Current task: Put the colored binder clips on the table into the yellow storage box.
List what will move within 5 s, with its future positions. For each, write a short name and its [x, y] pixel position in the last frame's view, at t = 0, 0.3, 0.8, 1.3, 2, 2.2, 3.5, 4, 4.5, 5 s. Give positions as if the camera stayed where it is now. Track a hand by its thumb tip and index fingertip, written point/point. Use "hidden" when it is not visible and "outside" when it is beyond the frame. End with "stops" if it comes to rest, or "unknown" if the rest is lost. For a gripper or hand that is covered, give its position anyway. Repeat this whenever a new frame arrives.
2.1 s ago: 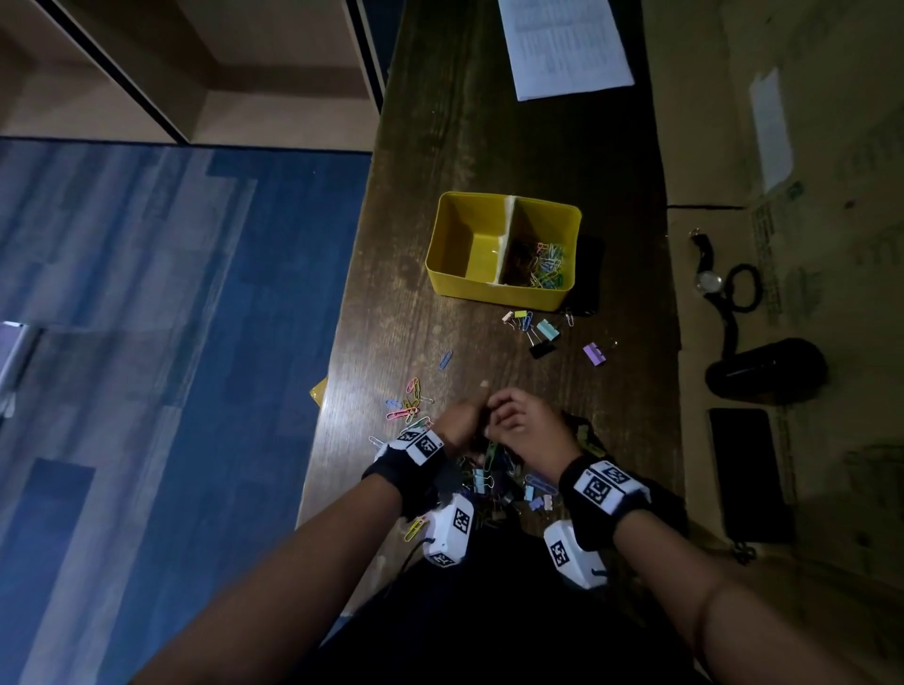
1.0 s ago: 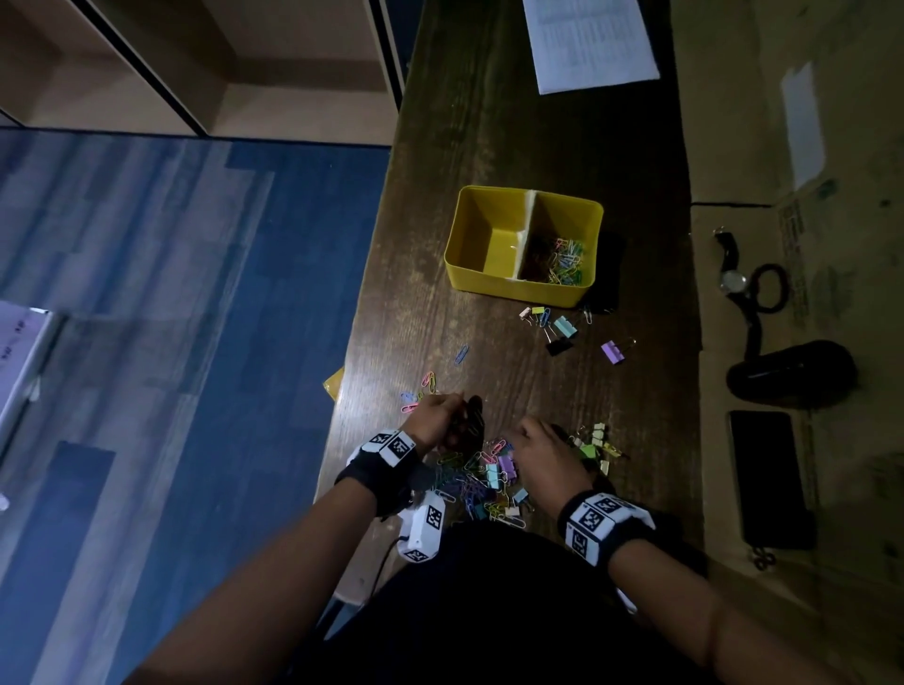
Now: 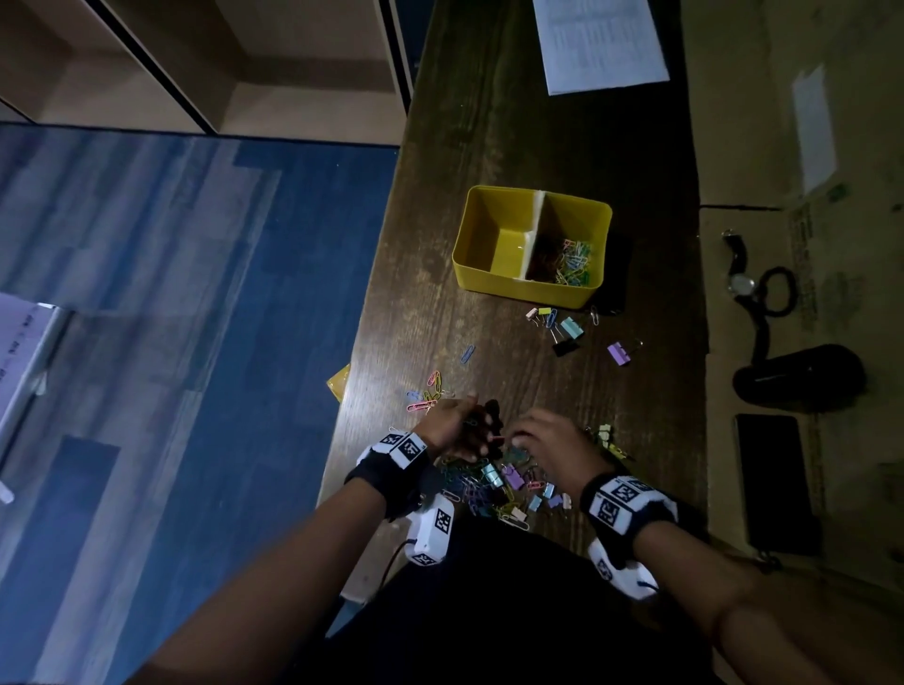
bunch of green paper clips: [477, 425] [475, 425] [471, 424] [480, 426] [485, 420] [469, 429] [449, 435] hidden hidden hidden
left hand: [474, 389]/[490, 425] [494, 385]/[501, 423] [467, 394]/[469, 418] [477, 401]/[480, 431] [484, 393]/[484, 422] [465, 408]/[476, 424] [452, 410]/[463, 427] [459, 409]/[463, 429] [423, 394]/[423, 424] [442, 410]/[446, 449]
right hand: [522, 441]/[505, 439] [507, 413]/[494, 401] [504, 452]/[508, 426] [518, 449]/[514, 456] [518, 426]/[505, 410] [522, 446]/[499, 434] [535, 459]/[521, 454] [471, 408]/[470, 408] [479, 449]/[457, 426] [458, 436]/[451, 422]

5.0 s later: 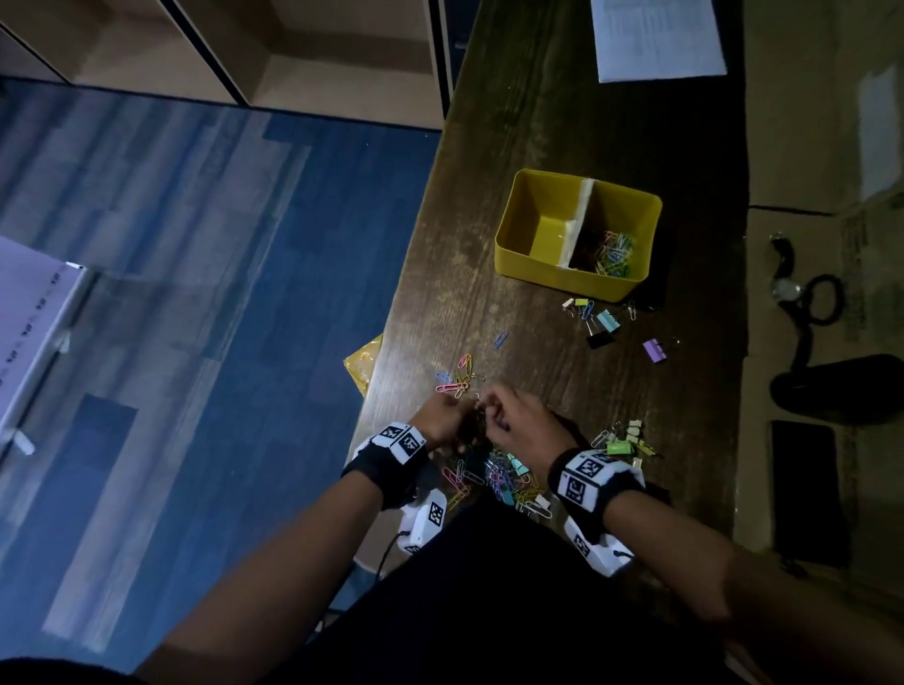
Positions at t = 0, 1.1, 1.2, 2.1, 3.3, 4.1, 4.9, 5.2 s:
bunch of green paper clips: hidden [449, 429] [452, 428] [455, 419] [563, 251] [619, 249] stops
green binder clip: [619, 448] [619, 448] [619, 448] [619, 448] [619, 448] hidden [677, 425] [655, 384]
left hand: [474, 393]/[475, 431] [455, 393]/[458, 433] [456, 391]/[469, 426] [463, 388]/[459, 412] [575, 228]/[587, 232] [612, 366]/[613, 363] [618, 463]/[630, 440] [642, 473]/[646, 443]
right hand: [490, 419]/[484, 405] [501, 409]/[500, 398] [497, 405]/[496, 390] [497, 506]/[475, 453] [635, 231]/[642, 219] [599, 450]/[597, 425] [668, 434]/[671, 427] [678, 410]/[671, 396]

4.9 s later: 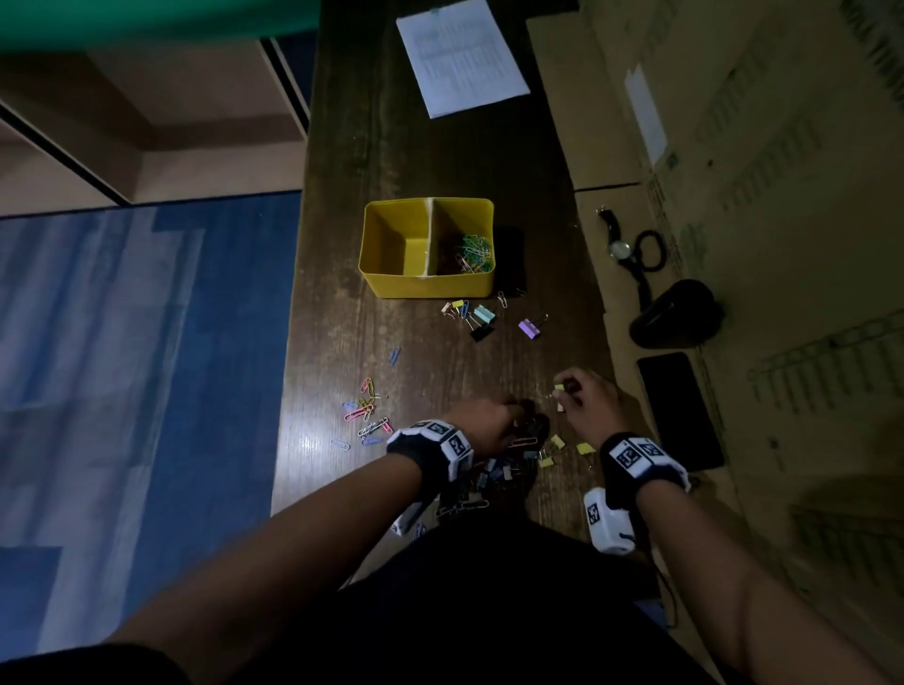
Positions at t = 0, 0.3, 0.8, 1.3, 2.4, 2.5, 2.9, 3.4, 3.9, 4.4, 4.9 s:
green binder clip: [559, 387] [533, 357] stops
yellow binder clip: [585, 448] [585, 448] [576, 426] [574, 399] [576, 389] stops
bunch of pink paper clips: hidden hidden hidden hidden [520, 446] [520, 446] [523, 443] [526, 439] [561, 420] [511, 439] hidden
left hand: [515, 435]/[523, 412] [538, 438]/[539, 411] [541, 424]/[546, 393] [494, 430]/[506, 409] [502, 431]/[512, 407] [502, 434]/[513, 408] [508, 438]/[516, 417] [495, 411]/[500, 395] [501, 443]/[512, 431] [486, 398]/[484, 383] [458, 404]/[459, 420]
right hand: [554, 397]/[553, 390] [556, 374]/[547, 363] [576, 436]/[572, 422] [551, 430]/[559, 404] [565, 448]/[553, 439] [545, 442]/[539, 431] [539, 464]/[527, 452] [542, 454]/[525, 434] [560, 430]/[540, 421] [504, 449]/[500, 443] [509, 448]/[515, 436]

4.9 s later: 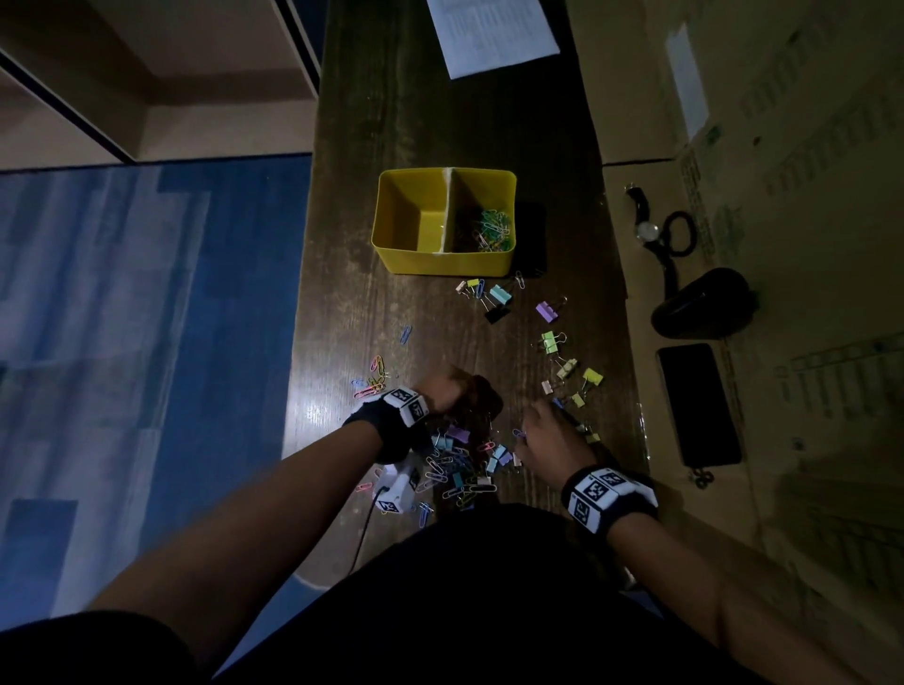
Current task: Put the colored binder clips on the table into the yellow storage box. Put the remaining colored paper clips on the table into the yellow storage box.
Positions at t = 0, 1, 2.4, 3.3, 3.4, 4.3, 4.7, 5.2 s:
bunch of pink paper clips: hidden hidden [537, 395] [517, 410] [514, 397] [497, 412] [515, 377] [513, 214]
left hand: [470, 388]/[471, 403] [500, 423]/[502, 406] [480, 422]/[474, 411] [447, 398]/[442, 375] [451, 399]/[445, 379] [441, 411]/[460, 401] [459, 394]/[447, 390] [476, 220]/[470, 216]
right hand: [520, 434]/[526, 421] [510, 410]/[521, 429] [534, 403]/[519, 396] [522, 417]/[514, 419] [522, 407]/[510, 401] [495, 416]/[496, 411] [496, 378]/[495, 381] [503, 187]/[495, 192]

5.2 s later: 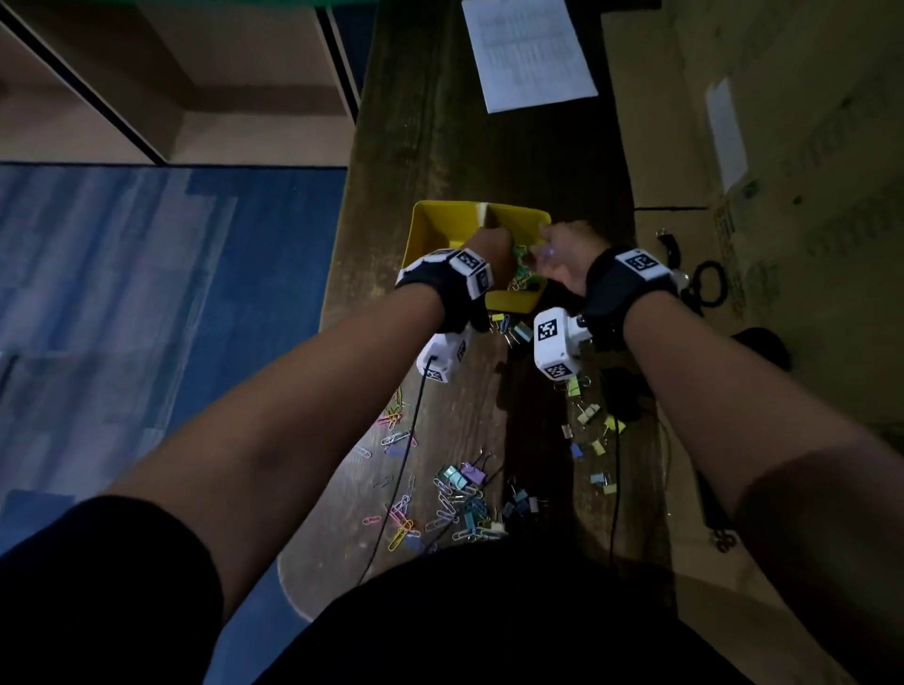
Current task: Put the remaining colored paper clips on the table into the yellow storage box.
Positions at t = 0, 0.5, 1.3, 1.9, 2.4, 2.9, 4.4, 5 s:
bunch of multicolored paper clips: [391, 418] [391, 418] [391, 418] [400, 434] [398, 426] [398, 422] hidden hidden
bunch of pink paper clips: [544, 253] [518, 277] [518, 277] [518, 277] [518, 277] [518, 277] [518, 277] hidden
left hand: [509, 258]/[502, 252] [496, 283]/[505, 256] [459, 402]/[464, 392] [398, 407]/[397, 399] [378, 431]/[378, 422] [395, 384]/[383, 382] [386, 418]/[369, 415] [419, 372]/[410, 370]
right hand: [539, 229]/[531, 232] [606, 304]/[589, 298] [554, 338]/[560, 325] [536, 396]/[512, 373] [445, 385]/[420, 370] [442, 384]/[445, 383] [415, 427]/[415, 422] [506, 279]/[503, 287]

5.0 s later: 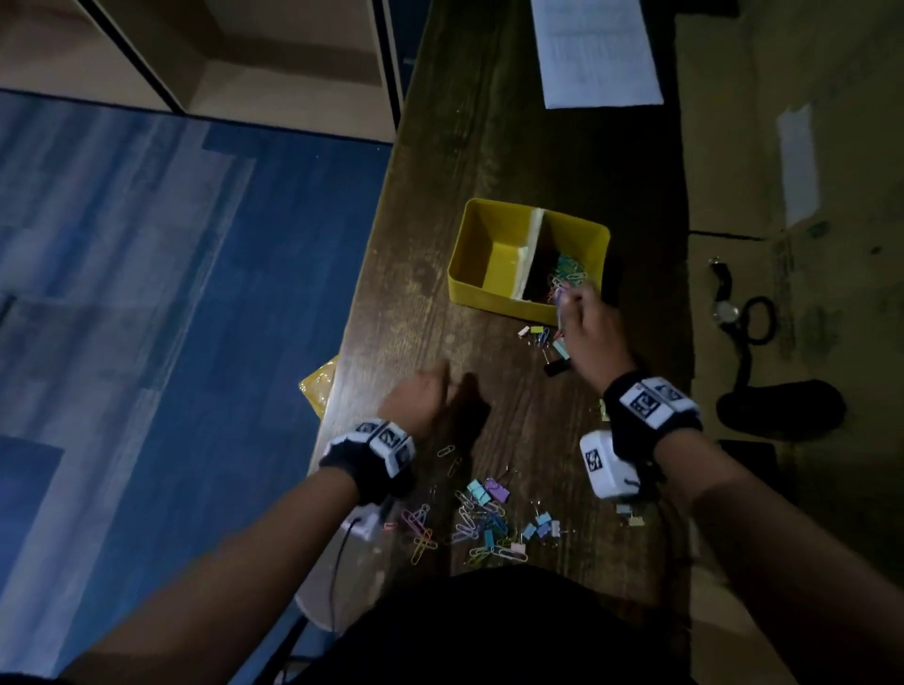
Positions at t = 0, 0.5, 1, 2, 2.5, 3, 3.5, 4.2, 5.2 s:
purple binder clip: [496, 490] [496, 490] hidden hidden hidden [531, 554] [577, 542] [618, 608] [618, 608]
turquoise binder clip: [479, 493] [479, 493] [479, 493] [479, 493] [479, 493] [479, 493] [479, 493] [505, 509] [538, 450]
left hand: [455, 381]/[445, 377] [557, 259]/[559, 254] [398, 478]/[396, 456] [395, 495]/[401, 474] [409, 503]/[426, 486] [432, 485]/[436, 506] [454, 493]/[457, 466] [456, 491]/[448, 471] [465, 482]/[454, 461]
right hand: [563, 297]/[557, 305] [607, 271]/[596, 251] [455, 471]/[431, 447] [500, 497]/[480, 472] [517, 480]/[494, 437] [537, 500]/[535, 499] [548, 468]/[550, 457] [511, 517]/[514, 496] [555, 460]/[548, 442]

